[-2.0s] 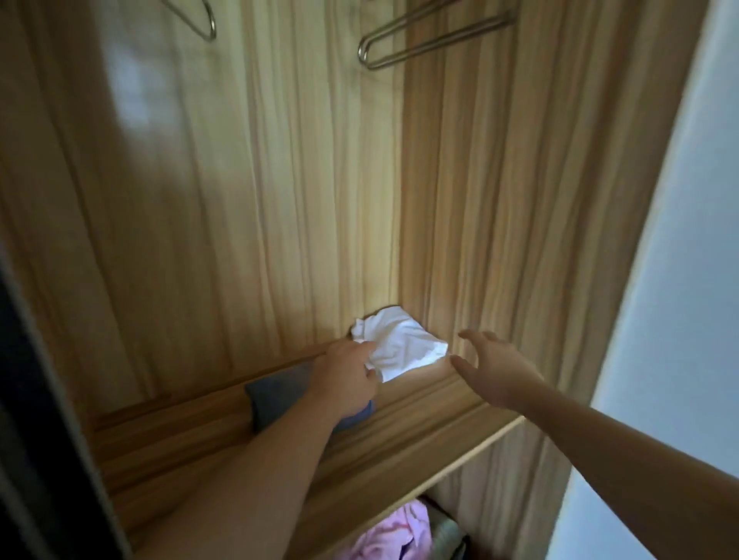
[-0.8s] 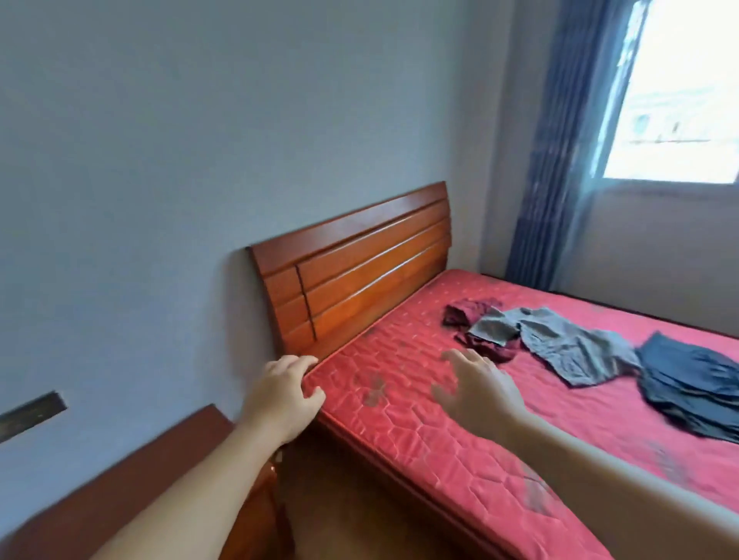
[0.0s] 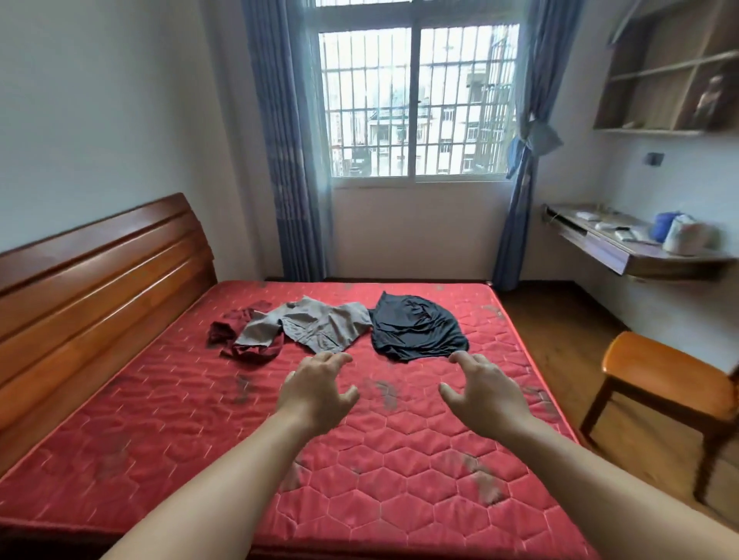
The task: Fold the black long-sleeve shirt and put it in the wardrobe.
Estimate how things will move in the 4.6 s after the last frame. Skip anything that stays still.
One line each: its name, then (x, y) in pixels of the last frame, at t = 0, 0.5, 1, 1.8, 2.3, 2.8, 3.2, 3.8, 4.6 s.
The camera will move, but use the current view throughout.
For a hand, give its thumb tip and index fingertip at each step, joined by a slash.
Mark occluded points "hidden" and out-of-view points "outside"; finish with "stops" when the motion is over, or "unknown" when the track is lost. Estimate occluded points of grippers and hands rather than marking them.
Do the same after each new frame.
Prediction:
black long-sleeve shirt: (416, 327) (416, 327) (416, 327) (416, 327) (416, 327) (417, 333) (415, 351) (412, 322) (438, 325)
left hand: (358, 382)/(351, 351) (368, 310)/(366, 292) (386, 288)/(382, 277) (396, 308)/(394, 303) (408, 357)/(407, 355) (401, 360)/(400, 362) (401, 382)/(400, 387) (386, 291)/(382, 292) (400, 208)/(400, 217)
right hand: (437, 381)/(446, 356) (424, 301)/(433, 287) (439, 284)/(446, 277) (442, 302)/(448, 297) (441, 355)/(442, 351) (447, 360)/(448, 361) (444, 391)/(442, 387) (461, 290)/(461, 293) (516, 237)/(517, 244)

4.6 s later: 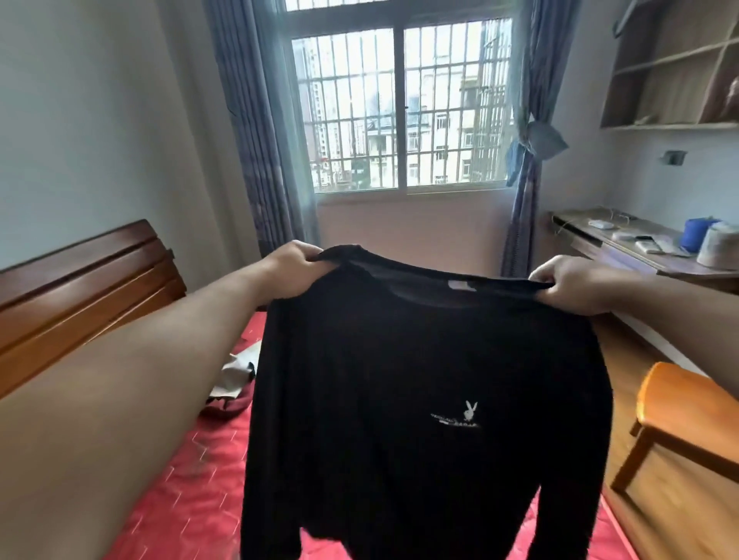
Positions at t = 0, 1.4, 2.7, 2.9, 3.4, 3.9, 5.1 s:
black long-sleeve shirt: (421, 410) (440, 377) (425, 323) (428, 383) (436, 470) (435, 471) (437, 462)
left hand: (345, 257)/(346, 271) (338, 300)/(349, 308) (368, 319)/(370, 323) (371, 418)/(367, 417) outside/(359, 541) (438, 528)/(435, 508) (496, 469)/(481, 448)
right hand: (527, 293)/(530, 307) (553, 310)/(551, 327) (489, 319)/(488, 320) (483, 417)/(486, 416) outside/(481, 548) (496, 526)/(497, 517) (514, 446)/(520, 454)

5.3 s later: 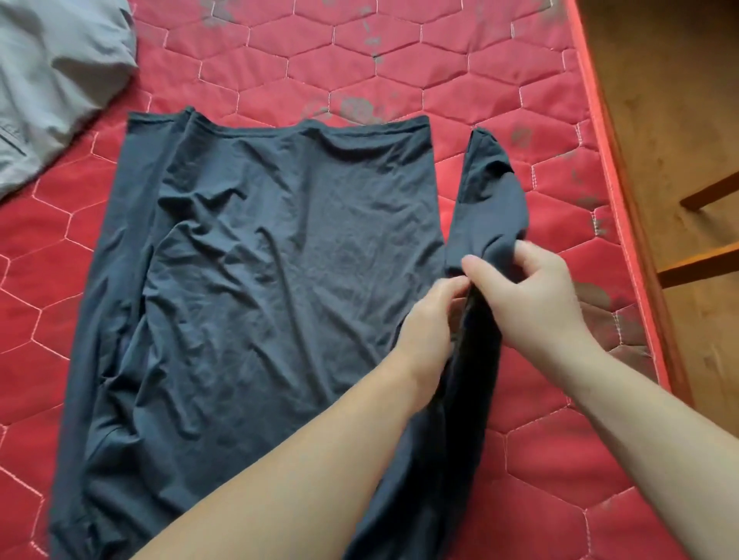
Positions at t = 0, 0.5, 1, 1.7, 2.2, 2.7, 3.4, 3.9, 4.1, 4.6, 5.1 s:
black long-sleeve shirt: (283, 335) (270, 327) (258, 328) (263, 334) (261, 369) (268, 373) (291, 327) (288, 322) (301, 336) (275, 366) (221, 384)
left hand: (477, 282)/(492, 284) (379, 344)/(401, 312) (363, 344)/(369, 331) (351, 355)/(369, 304) (425, 383)/(412, 389) (409, 404)/(422, 414) (313, 303)/(306, 263) (310, 301)/(307, 262) (249, 316)/(254, 280) (73, 450)/(72, 444) (51, 382)/(62, 380)
right hand: (465, 254)/(480, 278) (434, 200)/(466, 218) (358, 117)/(359, 114) (383, 278)/(392, 288) (412, 313)/(409, 312) (438, 348)/(446, 354) (321, 180)/(333, 210) (300, 213)/(299, 198) (306, 246)/(314, 207) (119, 464)/(113, 415) (81, 421)/(106, 405)

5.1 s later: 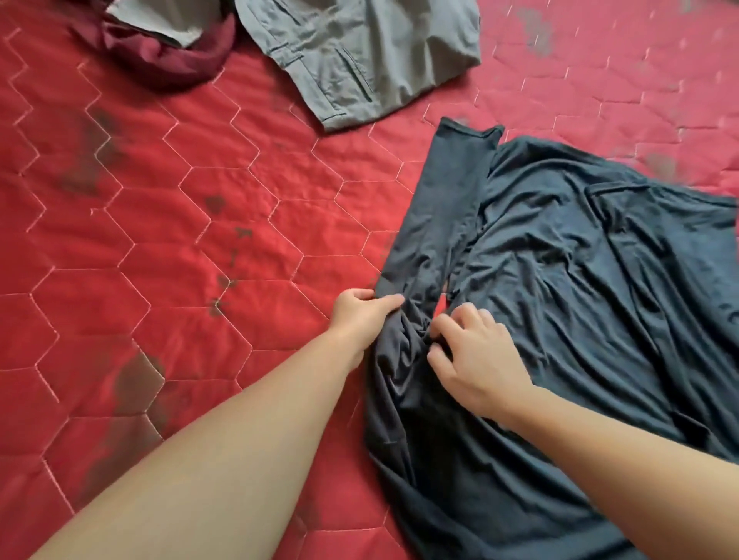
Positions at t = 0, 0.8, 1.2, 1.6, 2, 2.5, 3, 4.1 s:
black long-sleeve shirt: (566, 358) (586, 334) (577, 341) (584, 333) (573, 339) (581, 331) (585, 319) (574, 277)
left hand: (405, 298)/(391, 300) (439, 383)/(498, 363) (498, 281)/(517, 262) (495, 275)/(500, 242) (533, 296)/(514, 290) (520, 270)/(500, 297) (481, 226)/(482, 205) (442, 229)/(446, 199)
right hand: (431, 342)/(436, 336) (506, 148)/(505, 161) (598, 230)/(569, 245) (610, 195)/(600, 195) (596, 245)/(609, 244) (625, 227)/(615, 228) (568, 196)/(560, 190) (484, 187)/(502, 160)

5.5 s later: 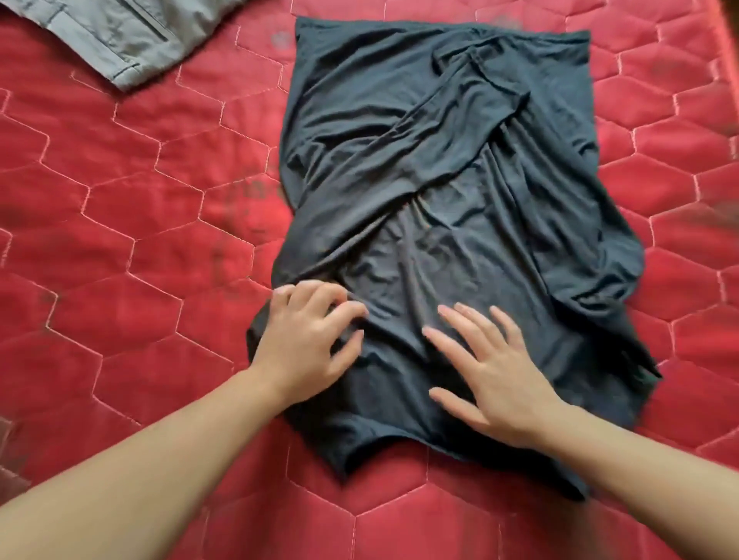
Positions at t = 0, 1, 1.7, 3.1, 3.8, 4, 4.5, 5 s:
black long-sleeve shirt: (445, 248) (508, 337) (457, 202) (449, 162) (449, 150) stops
left hand: (360, 332)/(359, 314) (334, 537)/(347, 530) (344, 100)/(353, 114) (415, 112)/(404, 79) (343, 238)/(369, 202) (306, 241)/(363, 194) (530, 260)/(543, 206) (553, 260)/(561, 209)
right hand: (432, 388)/(427, 330) (625, 532)/(637, 541) (603, 126)/(585, 124) (476, 96)/(488, 65) (583, 242)/(549, 209) (603, 251)/(561, 218) (598, 197)/(593, 191) (596, 214)/(594, 212)

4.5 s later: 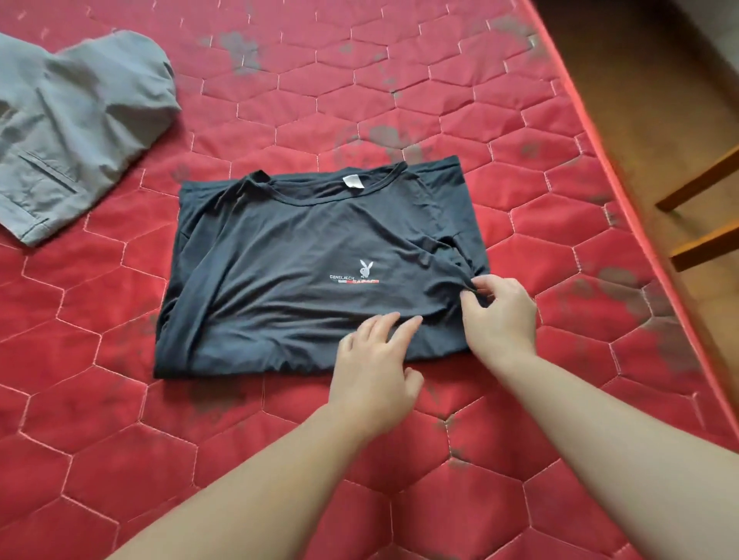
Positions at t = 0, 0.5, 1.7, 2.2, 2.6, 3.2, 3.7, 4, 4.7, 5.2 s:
black long-sleeve shirt: (326, 274) (329, 270) (256, 273) (235, 282) (226, 273) (239, 315) (192, 376) outside outside (255, 294)
left hand: (410, 367)/(418, 310) (437, 361)/(440, 307) (304, 291)/(294, 271) (160, 347)/(165, 355) (175, 337)/(175, 345) (189, 379)/(203, 385) (96, 425)/(147, 426) unknown
right hand: (470, 293)/(468, 285) (481, 302)/(480, 300) (328, 172)/(338, 166) (231, 238)/(228, 227) (226, 329)/(237, 299) (345, 393)/(307, 362) (274, 387)/(272, 378) outside outside (307, 217)/(312, 218)

